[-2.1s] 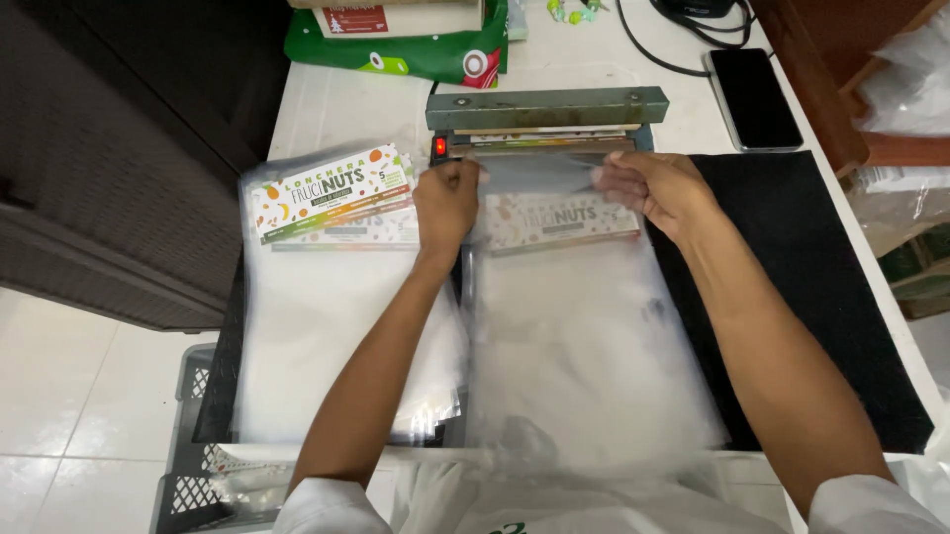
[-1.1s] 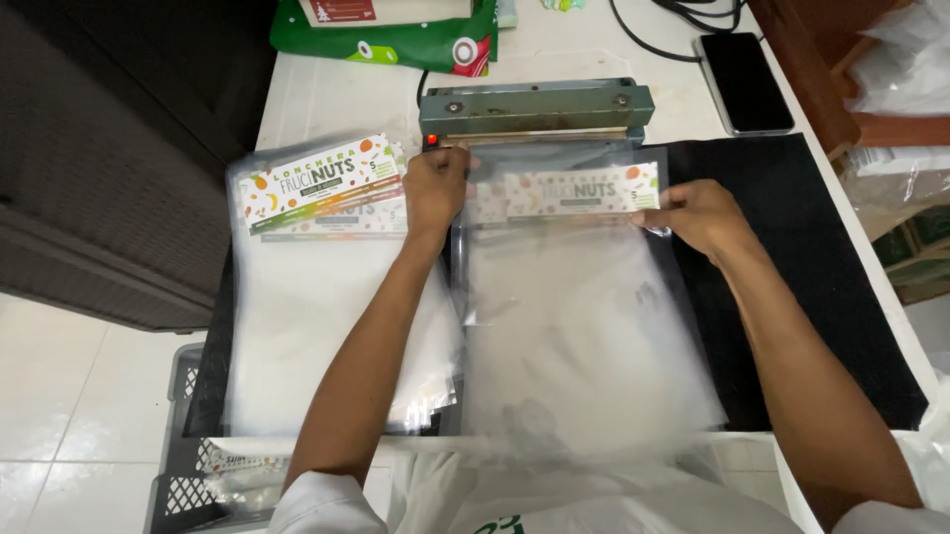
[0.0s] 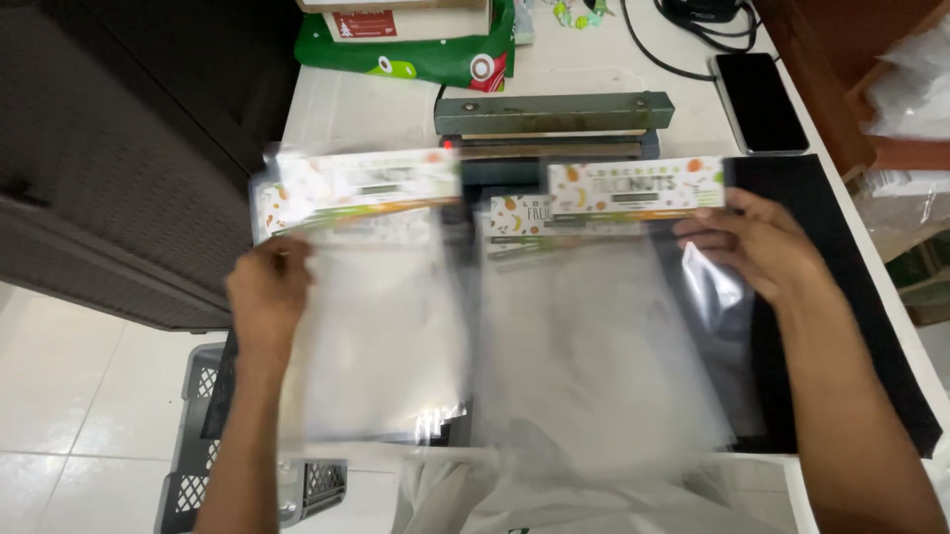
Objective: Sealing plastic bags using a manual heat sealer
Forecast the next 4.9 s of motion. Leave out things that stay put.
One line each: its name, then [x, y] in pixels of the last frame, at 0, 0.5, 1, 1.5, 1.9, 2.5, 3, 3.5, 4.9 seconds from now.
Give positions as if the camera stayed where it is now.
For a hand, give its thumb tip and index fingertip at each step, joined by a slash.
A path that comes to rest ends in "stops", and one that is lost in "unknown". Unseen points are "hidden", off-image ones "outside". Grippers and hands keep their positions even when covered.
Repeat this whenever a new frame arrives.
clear plastic bag with FruciNuts label: [371, 297] [346, 293] [346, 293] [346, 293] [346, 293] [346, 293] [346, 293] [346, 293] hidden
clear plastic bag with FruciNuts label: [650, 297] [571, 294] [567, 291] [562, 296] [560, 294] [571, 299] [562, 295] [573, 291] [354, 296]
clear plastic bag with FruciNuts label: [591, 329] hidden hidden hidden hidden [592, 333] [621, 325] [642, 315] [576, 299]
left hand: [299, 253]/[313, 256] [440, 194]/[430, 198] [480, 161]/[482, 178] [479, 161]/[483, 186] [481, 163]/[486, 185] [493, 206]/[492, 220] [491, 177]/[487, 196] [488, 207]/[490, 237] [475, 171]/[482, 189]
right hand: [692, 214]/[689, 202] [614, 171]/[612, 168] [616, 150]/[619, 164] [612, 152]/[616, 163] [642, 219]/[655, 214] [640, 251]/[665, 229] [663, 248]/[669, 225] [695, 235]/[695, 236] [621, 160]/[609, 165]

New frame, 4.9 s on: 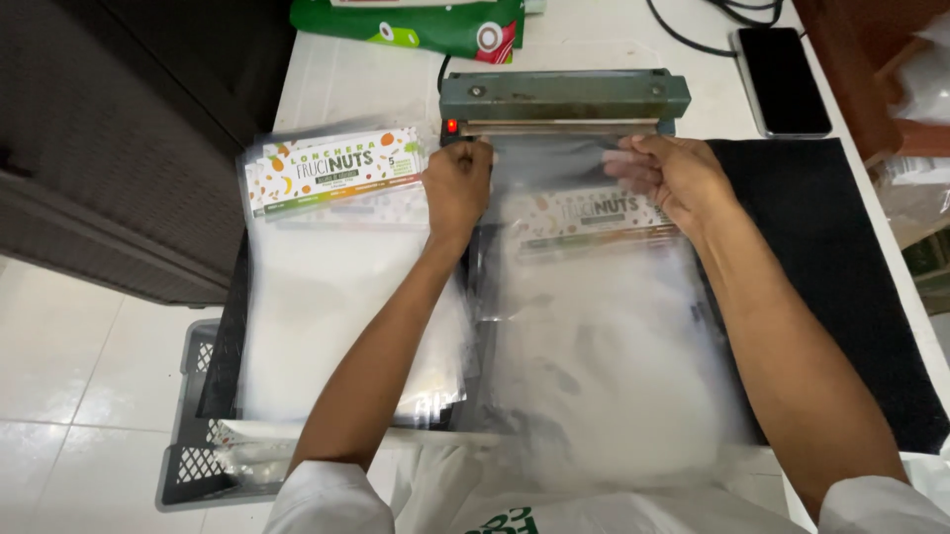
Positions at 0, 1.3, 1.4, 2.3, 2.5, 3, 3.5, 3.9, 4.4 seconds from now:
clear plastic bag with FruciNuts label: [353, 274] [375, 270] [376, 271] [365, 276] [368, 279] [359, 286] hidden hidden hidden
clear plastic bag with FruciNuts label: [582, 282] [600, 272] [601, 274] [590, 272] [592, 274] [572, 271] [370, 287] [355, 279] [355, 279]
clear plastic bag with FruciNuts label: hidden hidden hidden hidden hidden hidden [625, 317] [657, 289] [588, 276]
left hand: [481, 145]/[488, 165] [289, 205]/[274, 188] [295, 206]/[280, 185] [280, 199]/[266, 197] [284, 207]/[268, 200] [423, 205]/[430, 207] [295, 231]/[263, 214] [385, 200]/[349, 183] [484, 163]/[494, 179]
right hand: [635, 138]/[621, 143] [639, 138]/[630, 142] [639, 139]/[631, 143] [621, 161]/[619, 157] [620, 161]/[618, 150] [610, 209]/[605, 193] [646, 242]/[697, 221] [713, 200]/[715, 189] [635, 141]/[631, 148]

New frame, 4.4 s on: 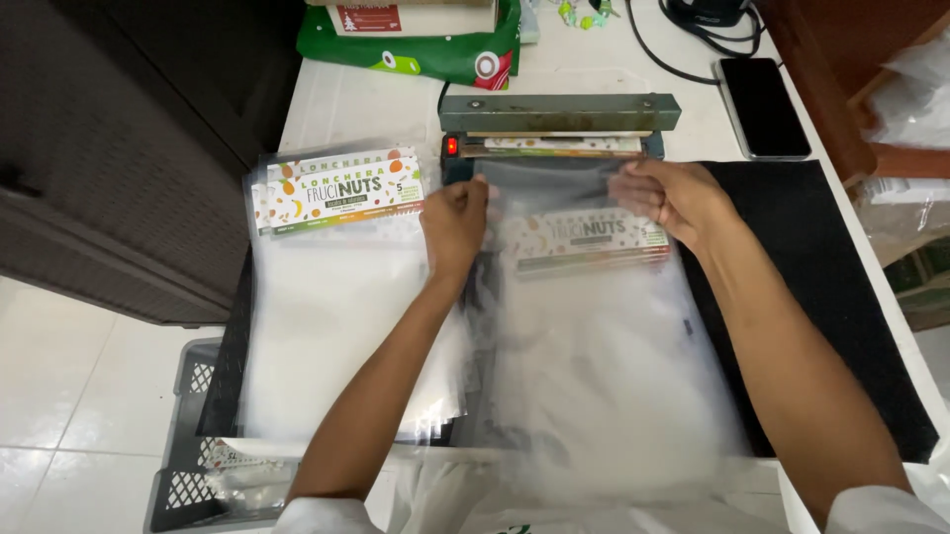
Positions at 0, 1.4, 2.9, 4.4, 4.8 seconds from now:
clear plastic bag with FruciNuts label: [582, 294] [569, 296] [350, 291] stops
clear plastic bag with FruciNuts label: hidden [621, 313] [575, 297] [570, 294] [555, 287]
left hand: [480, 184]/[489, 200] [480, 165]/[494, 196] [480, 173]/[487, 193] [477, 159]/[485, 190] [456, 201]/[458, 230]
right hand: [624, 164]/[621, 170] [659, 243]/[684, 244] [623, 163]/[618, 168] [694, 220]/[698, 215] [699, 222]/[703, 217]

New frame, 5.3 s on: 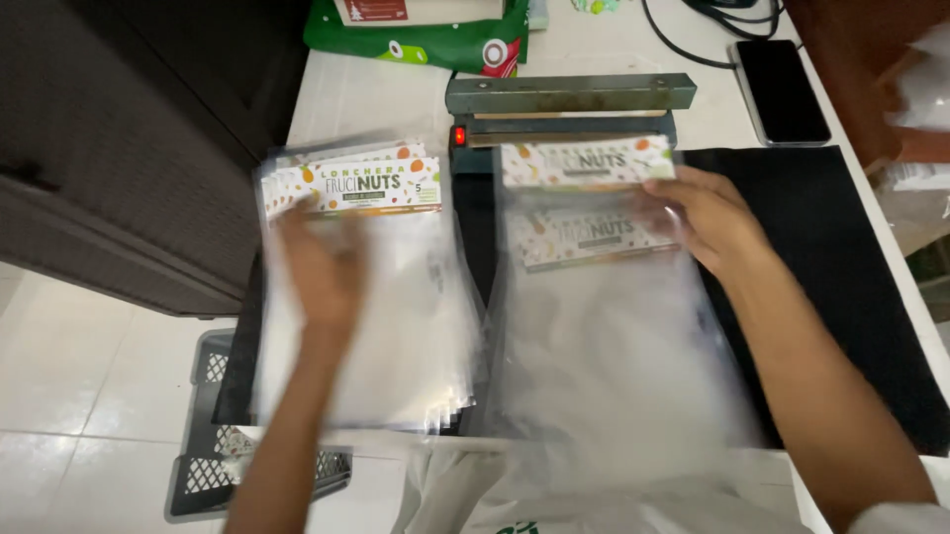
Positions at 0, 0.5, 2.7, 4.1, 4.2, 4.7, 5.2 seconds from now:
clear plastic bag with FruciNuts label: [606, 289] [585, 288] [365, 283] [365, 283] [365, 283] [365, 283] hidden
clear plastic bag with FruciNuts label: hidden hidden [594, 286] [575, 286] [577, 286] [582, 284] [381, 283]
clear plastic bag with FruciNuts label: hidden hidden hidden [623, 319] [632, 318] [647, 316] [657, 301]
left hand: [358, 224]/[313, 213] [492, 158]/[497, 181] [365, 203]/[367, 202] [494, 150]/[497, 166] [493, 147]/[499, 175] [493, 167]/[502, 186] [314, 245]/[297, 258]
right hand: [644, 183]/[644, 175] [635, 148]/[628, 156] [629, 172]/[632, 168] [668, 238]/[701, 225] [675, 238]/[705, 222] [693, 222]/[694, 222] [703, 207]/[700, 203]

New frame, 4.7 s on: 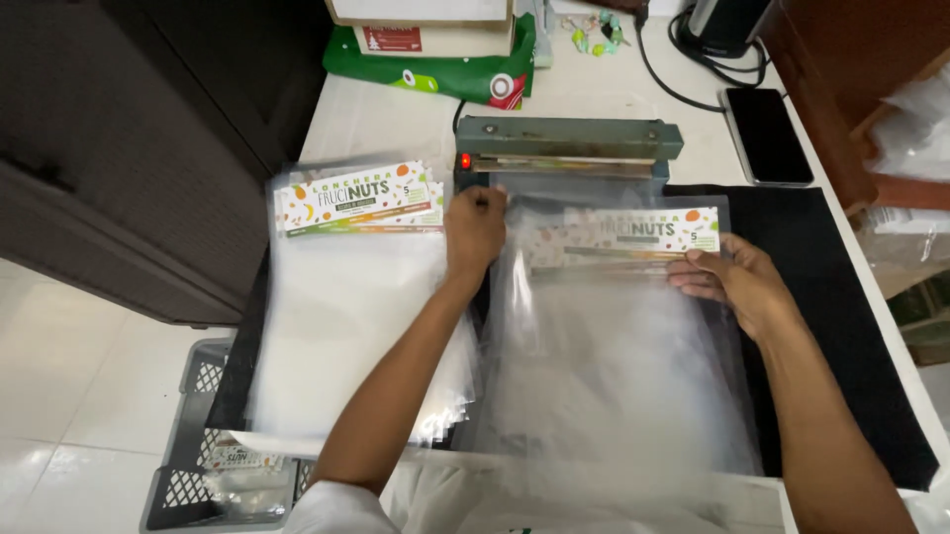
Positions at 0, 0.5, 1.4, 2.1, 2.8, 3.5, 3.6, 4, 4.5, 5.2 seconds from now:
clear plastic bag with FruciNuts label: [579, 304] [382, 294] [373, 307] [373, 307] [373, 307] hidden hidden hidden hidden hidden
clear plastic bag with FruciNuts label: [641, 338] [651, 324] [584, 317] [579, 313] [579, 311] [379, 302] [374, 295] stops
clear plastic bag with FruciNuts label: hidden hidden hidden [621, 341] [686, 330] [602, 313] [593, 308] [587, 313] [577, 323] [581, 315]
left hand: [497, 188]/[505, 206] [319, 254]/[301, 266] [506, 184]/[511, 199] [504, 177]/[508, 194] [502, 184]/[506, 207] [321, 244]/[286, 235] [384, 217]/[391, 220] [506, 187]/[513, 207] [505, 175]/[512, 201] [506, 185]/[504, 194]
right hand: [687, 249]/[688, 249] [697, 235]/[694, 232] [631, 172]/[630, 187] [659, 269]/[692, 258] [727, 246]/[737, 238] [649, 219]/[650, 203] [636, 206]/[639, 194] [638, 180]/[630, 185] [635, 178]/[629, 186] [667, 275]/[697, 263]

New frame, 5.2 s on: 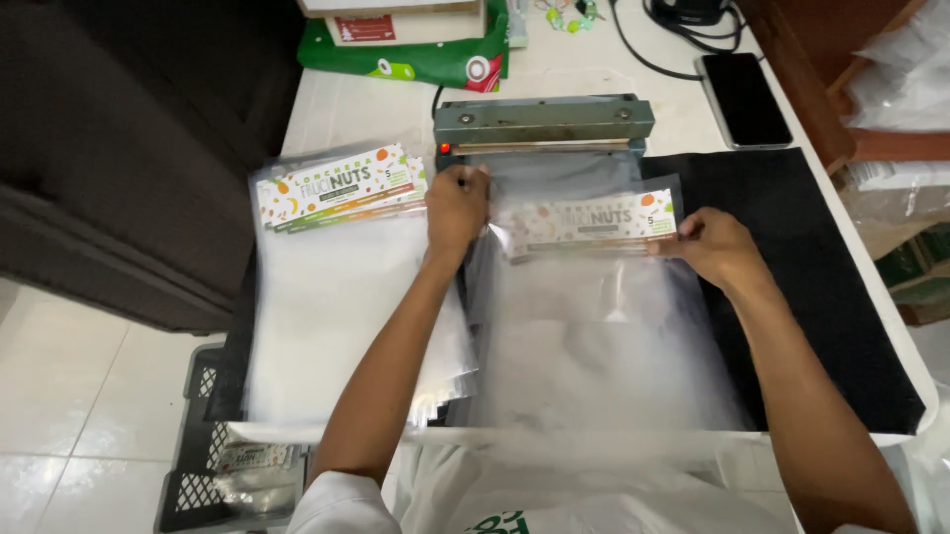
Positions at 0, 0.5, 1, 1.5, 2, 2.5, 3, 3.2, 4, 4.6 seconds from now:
clear plastic bag with FruciNuts label: [564, 294] [564, 286] [409, 286] [357, 295] [357, 295] [357, 295] [357, 295] [357, 295] [357, 295] hidden
clear plastic bag with FruciNuts label: [609, 319] [640, 300] [647, 295] [571, 283] [568, 287] [562, 294] [562, 293] [564, 293] [439, 286] [353, 297]
clear plastic bag with FruciNuts label: hidden hidden [593, 326] hidden hidden hidden [614, 318] [630, 310] [674, 303] [575, 290]
left hand: [483, 170]/[482, 179] [483, 172]/[485, 188] [358, 247]/[350, 254] [468, 203]/[459, 214] [472, 171]/[473, 185] [474, 166]/[477, 175] [482, 166]/[483, 177] [480, 167]/[479, 175] [371, 237]/[375, 242] [474, 191]/[476, 210]
right hand: [649, 250]/[679, 236] [689, 219]/[695, 219] [691, 211]/[703, 218] [612, 174]/[611, 171] [607, 157]/[600, 164] [640, 187]/[625, 175] [648, 240]/[676, 216] [665, 232]/[682, 229] [721, 213]/[723, 212] [615, 172]/[612, 170]

